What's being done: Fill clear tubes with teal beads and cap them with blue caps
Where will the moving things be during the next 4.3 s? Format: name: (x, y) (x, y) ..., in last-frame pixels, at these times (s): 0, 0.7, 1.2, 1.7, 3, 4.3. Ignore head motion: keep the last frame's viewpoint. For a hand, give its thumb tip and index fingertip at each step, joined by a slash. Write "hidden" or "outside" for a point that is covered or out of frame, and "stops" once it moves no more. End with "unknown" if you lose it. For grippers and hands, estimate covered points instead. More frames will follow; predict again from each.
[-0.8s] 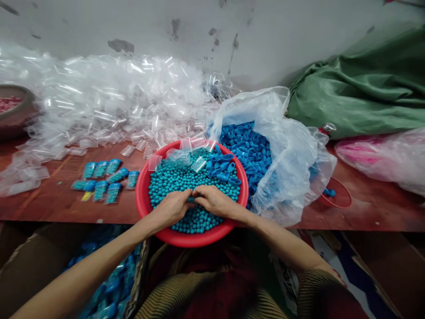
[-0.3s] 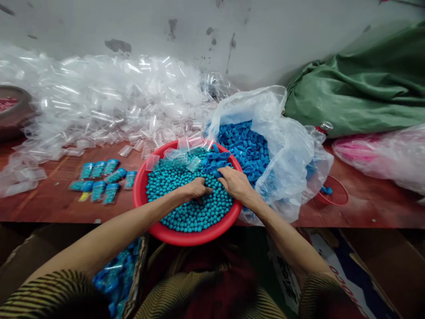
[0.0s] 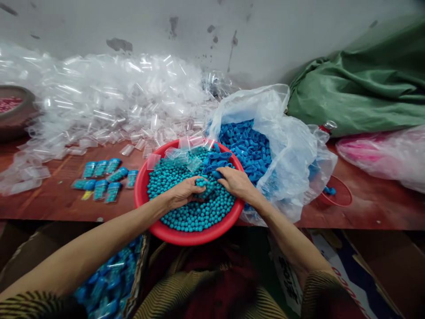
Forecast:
clear plastic tube: (203, 186) (199, 185) (188, 192) (192, 189) (193, 191) (192, 194)
blue cap: (216, 175) (219, 174) (203, 177) (204, 181) (198, 185) (198, 192)
left hand: (209, 190)/(207, 183) (202, 185)/(197, 184) (192, 189)/(189, 190) (192, 189)/(190, 185) (199, 195)/(200, 178) (199, 194)/(196, 188)
right hand: (220, 180)/(216, 173) (221, 177)/(214, 174) (206, 183)/(204, 184) (203, 184)/(208, 181) (203, 187)/(203, 194) (203, 192)/(207, 177)

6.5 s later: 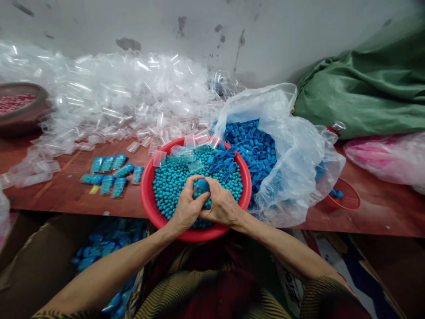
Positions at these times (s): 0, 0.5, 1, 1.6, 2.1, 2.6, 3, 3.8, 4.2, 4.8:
clear plastic tube: (201, 191) (198, 190) (170, 189) (137, 188) stops
blue cap: (202, 185) (200, 183) (172, 182) (140, 180) stops
clear plastic tube: hidden hidden hidden (188, 157) (190, 171) (206, 185) (203, 183) stops
blue cap: hidden hidden hidden hidden hidden (215, 167) (216, 166) (209, 177) (204, 177) (204, 179)
right hand: (197, 206)/(201, 178) (193, 208)/(198, 176) (220, 172)/(217, 167) (219, 170)/(219, 166) (227, 169)/(226, 169) (215, 171)/(214, 164) (215, 171)/(214, 166) (213, 180)/(208, 178) (210, 178)/(207, 181) (210, 184)/(206, 189)

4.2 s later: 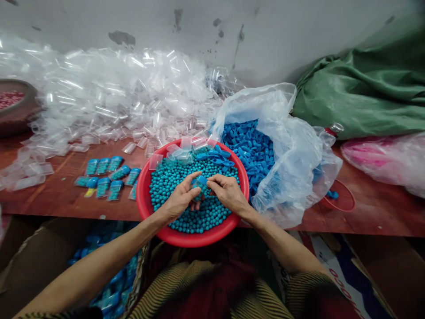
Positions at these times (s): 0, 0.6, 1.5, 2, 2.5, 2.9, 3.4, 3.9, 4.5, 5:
clear plastic tube: (199, 186) (198, 188) (196, 188) (198, 193) (197, 197) (199, 194) (196, 197) (118, 180) (127, 189) (127, 189)
blue cap: (202, 181) (202, 184) (198, 184) (198, 186) (200, 184) (200, 187) (197, 192) (125, 178) (134, 183) (134, 183)
clear plastic tube: hidden hidden hidden hidden hidden hidden hidden hidden (178, 157) (186, 179)
left hand: (205, 187)/(203, 174) (206, 188)/(205, 178) (204, 190)/(203, 177) (208, 187)/(205, 186) (200, 185)/(202, 178) (207, 195)/(202, 182) (204, 196)/(203, 189) (128, 181)/(121, 172) (179, 163)/(174, 155) (187, 185)/(189, 178)
right hand: (208, 182)/(204, 186) (208, 189)/(203, 193) (191, 212)/(196, 177) (194, 212)/(196, 182) (194, 219)/(199, 174) (197, 212)/(197, 181) (192, 215)/(196, 191) (201, 184)/(198, 181) (199, 190)/(201, 193) (210, 189)/(208, 190)

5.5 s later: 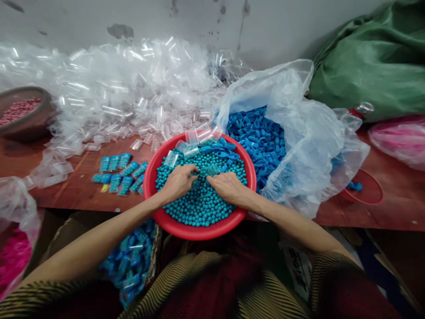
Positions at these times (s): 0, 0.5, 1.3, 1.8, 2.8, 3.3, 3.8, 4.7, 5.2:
clear plastic tube: (195, 174) (197, 189) (205, 178) (202, 180) (193, 189) (197, 190) (183, 184) (195, 183) (196, 185)
blue cap: hidden hidden (212, 172) (211, 177) (204, 180) (201, 185) (198, 186) (198, 178) (200, 180)
left hand: (196, 177)/(199, 173) (193, 193)/(196, 190) (210, 180)/(207, 177) (205, 181)/(202, 180) (195, 187)/(197, 183) (199, 189)/(200, 183) (186, 176)/(185, 173) (202, 187)/(201, 175) (202, 188)/(202, 173)
right hand: (213, 182)/(211, 184) (217, 181)/(213, 183) (217, 176)/(209, 168) (215, 178)/(207, 174) (205, 182)/(200, 182) (204, 184)/(200, 185) (205, 194)/(196, 194) (204, 182)/(201, 184) (207, 182)/(204, 183)

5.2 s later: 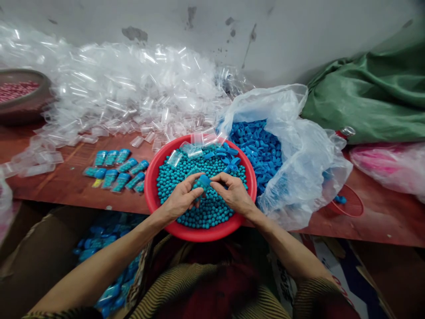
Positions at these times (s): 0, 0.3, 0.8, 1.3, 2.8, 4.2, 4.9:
clear plastic tube: (200, 185) (202, 187) (206, 188) (205, 191) (212, 188) (216, 183) (214, 183)
blue cap: (205, 181) (206, 184) (209, 185) (209, 185) (215, 184) (216, 179) (215, 179)
left hand: (207, 189)/(205, 174) (208, 190)/(208, 177) (209, 186)/(207, 179) (210, 186)/(209, 181) (215, 192)/(211, 177) (215, 186)/(212, 172) (212, 186)/(211, 176)
right hand: (211, 183)/(208, 184) (211, 187)/(207, 189) (213, 188)/(206, 187) (213, 191)/(206, 190) (213, 189)/(211, 191) (197, 214)/(204, 168) (200, 206)/(205, 174)

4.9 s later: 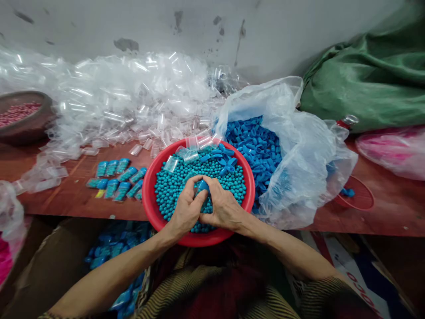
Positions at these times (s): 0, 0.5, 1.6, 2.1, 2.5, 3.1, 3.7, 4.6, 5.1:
clear plastic tube: (201, 191) (202, 192) hidden (134, 179) stops
blue cap: (203, 185) (204, 184) hidden (142, 173) stops
clear plastic tube: (191, 179) (191, 179) (191, 179) (199, 177) (203, 190) (203, 178) (212, 183) (213, 179) (212, 179)
blue cap: hidden hidden hidden (228, 166) (221, 166) (212, 174) (217, 174) (222, 172) (217, 172)
right hand: (198, 211)/(200, 178) (194, 215)/(200, 173) (204, 204)/(198, 190) (226, 173)/(228, 166) (218, 174)/(223, 167) (219, 180)/(216, 178) (220, 177)/(217, 173) (226, 172)/(224, 173) (222, 175)/(219, 173)

